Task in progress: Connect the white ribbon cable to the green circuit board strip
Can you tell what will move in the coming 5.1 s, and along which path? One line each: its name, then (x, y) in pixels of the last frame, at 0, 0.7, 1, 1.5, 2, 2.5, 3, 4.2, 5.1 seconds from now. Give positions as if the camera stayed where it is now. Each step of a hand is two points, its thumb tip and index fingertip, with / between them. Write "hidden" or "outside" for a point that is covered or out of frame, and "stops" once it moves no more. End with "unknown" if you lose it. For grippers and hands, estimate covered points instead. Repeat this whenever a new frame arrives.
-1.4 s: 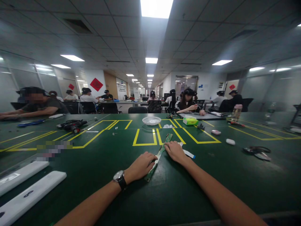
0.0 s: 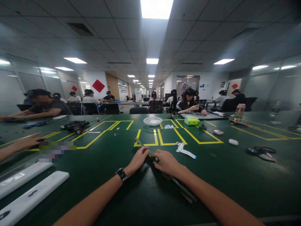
green circuit board strip: (154, 161) (140, 170) (140, 170) (140, 172) (140, 173) (141, 174) (142, 174) (158, 151) (161, 146)
white ribbon cable: (184, 151) (176, 148) (173, 153) (174, 156) (163, 172) (161, 173) (162, 171) (178, 157) (173, 151)
left hand: (150, 149)/(150, 149) (146, 148)/(144, 142) (147, 147)/(147, 146) (146, 147)/(148, 150) (148, 147)/(149, 149) (148, 148)/(149, 149) (149, 148)/(151, 149) (141, 142)/(144, 141) (143, 144)/(145, 142)
right hand: (154, 163)/(151, 160) (176, 147)/(179, 147) (174, 150)/(174, 146) (172, 151)/(172, 149) (153, 156)/(156, 161) (153, 155)/(156, 160) (153, 155)/(156, 160) (175, 145)/(176, 146) (174, 146)/(174, 146)

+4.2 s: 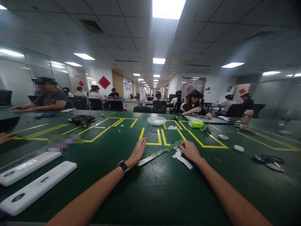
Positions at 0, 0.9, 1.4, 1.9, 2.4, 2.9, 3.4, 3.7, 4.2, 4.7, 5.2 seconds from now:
green circuit board strip: (162, 151) (166, 146) (165, 149) (171, 161) (169, 160) (154, 174) (148, 173) stops
white ribbon cable: (182, 159) (177, 152) (180, 155) (183, 154) (187, 152) (187, 152) (170, 159) (172, 163) (167, 175) (165, 175) (170, 173)
left hand: (146, 140)/(149, 140) (148, 142)/(151, 141) (154, 151)/(156, 148) (170, 176)/(175, 171) (159, 155)/(161, 148) (154, 151)/(156, 152) (153, 148)/(155, 148) (152, 147)/(151, 141) (152, 146)/(153, 142) (153, 146)/(155, 142) (155, 149)/(159, 144)
right hand: (179, 146)/(180, 148) (178, 147)/(178, 148) (178, 148)/(176, 148) (173, 146)/(177, 145) (166, 156)/(165, 154) (167, 148)/(168, 148) (170, 152)/(170, 153) (167, 155)/(169, 151) (159, 155)/(162, 159) (158, 153)/(161, 161) (157, 156)/(162, 162)

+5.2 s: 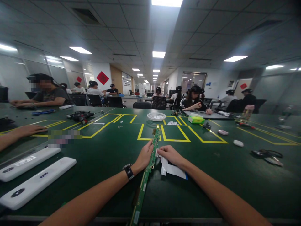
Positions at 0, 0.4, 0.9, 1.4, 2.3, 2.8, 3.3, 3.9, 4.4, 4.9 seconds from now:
green circuit board strip: (149, 168) (150, 168) (165, 146) (175, 144) (168, 141) (169, 140) (168, 141) (166, 146) (174, 156) (156, 158)
white ribbon cable: (169, 168) (171, 165) (185, 153) (185, 148) (182, 150) (183, 149) (180, 147) (188, 148) stops
left hand: (155, 144)/(158, 140) (154, 141)/(158, 143) (146, 136)/(148, 135) (148, 138)/(150, 136) (151, 143)/(153, 139) (151, 144)/(154, 140) (151, 144)/(154, 141) (159, 155)/(163, 154) (162, 156)/(166, 152) (150, 142)/(152, 143)
right hand: (156, 151)/(162, 157) (159, 147)/(163, 154) (183, 142)/(184, 144) (184, 141)/(185, 143) (180, 143)/(178, 141) (182, 144)/(178, 141) (181, 144)/(176, 142) (182, 140)/(182, 140) (170, 149)/(170, 146) (155, 159)/(153, 156)

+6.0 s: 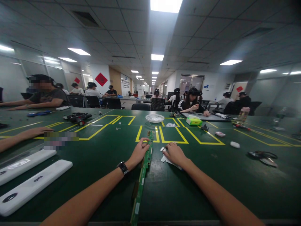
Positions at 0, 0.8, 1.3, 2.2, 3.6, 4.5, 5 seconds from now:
green circuit board strip: (145, 168) (142, 169) (142, 170) (145, 168) (168, 141) (164, 144) (169, 159)
white ribbon cable: (167, 160) (161, 171) (160, 172) (169, 170) (179, 145) (188, 148) (188, 148)
left hand: (150, 145)/(150, 142) (148, 144)/(148, 137) (149, 143)/(149, 138) (152, 145)/(155, 141) (146, 143)/(148, 139) (153, 154)/(155, 153) (164, 168)/(169, 169)
right hand: (164, 151)/(166, 149) (155, 154)/(158, 159) (154, 153)/(158, 160) (155, 153)/(157, 159) (180, 143)/(179, 142) (182, 144)/(179, 143) (163, 149)/(168, 145)

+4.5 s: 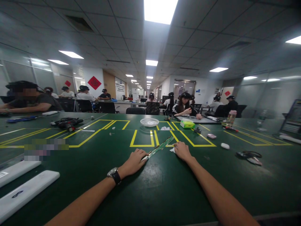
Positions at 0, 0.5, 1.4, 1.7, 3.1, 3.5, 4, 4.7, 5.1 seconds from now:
green circuit board strip: (159, 148) (164, 163) (148, 162) (149, 175) (140, 172) stops
white ribbon cable: (173, 149) (173, 149) (173, 149) (173, 149) (165, 175) (158, 177) (156, 175) (156, 174) (161, 173)
left hand: (147, 159)/(150, 157) (158, 172)/(163, 173) (146, 150)/(145, 153) (143, 152)/(145, 151) (145, 149)/(146, 151) (145, 148)/(147, 149) (145, 147)/(147, 148) (145, 147)/(146, 148) (148, 150)/(149, 151)
right hand: (176, 147)/(174, 146) (157, 153)/(162, 149) (146, 165)/(146, 162) (162, 148)/(163, 146) (154, 158)/(158, 159) (149, 156)/(153, 159) (150, 154)/(154, 152) stops

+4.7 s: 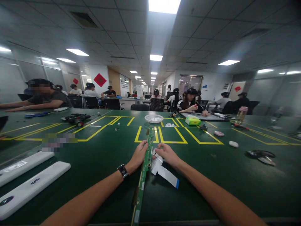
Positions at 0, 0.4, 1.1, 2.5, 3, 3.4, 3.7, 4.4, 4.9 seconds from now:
green circuit board strip: (145, 168) (146, 168) (146, 169) (146, 170) (147, 169) (149, 166) (161, 146) (170, 140) (168, 140)
white ribbon cable: (163, 171) (167, 170) (168, 171) (168, 170) (168, 171) (171, 165) (178, 154) (178, 145) (176, 145)
left hand: (150, 143)/(151, 144) (153, 146)/(154, 147) (152, 147)/(154, 147) (153, 147)/(154, 147) (154, 148)/(156, 147) (148, 141)/(147, 139) (141, 136)/(140, 131) (156, 155)/(161, 147) (157, 159)/(163, 150)
right hand: (155, 149)/(159, 148) (154, 151)/(158, 149) (154, 152)/(158, 151) (154, 151)/(158, 150) (155, 152)/(158, 150) (161, 144)/(162, 144) (180, 142)/(181, 141) (178, 143)/(179, 144) (177, 143)/(178, 144)

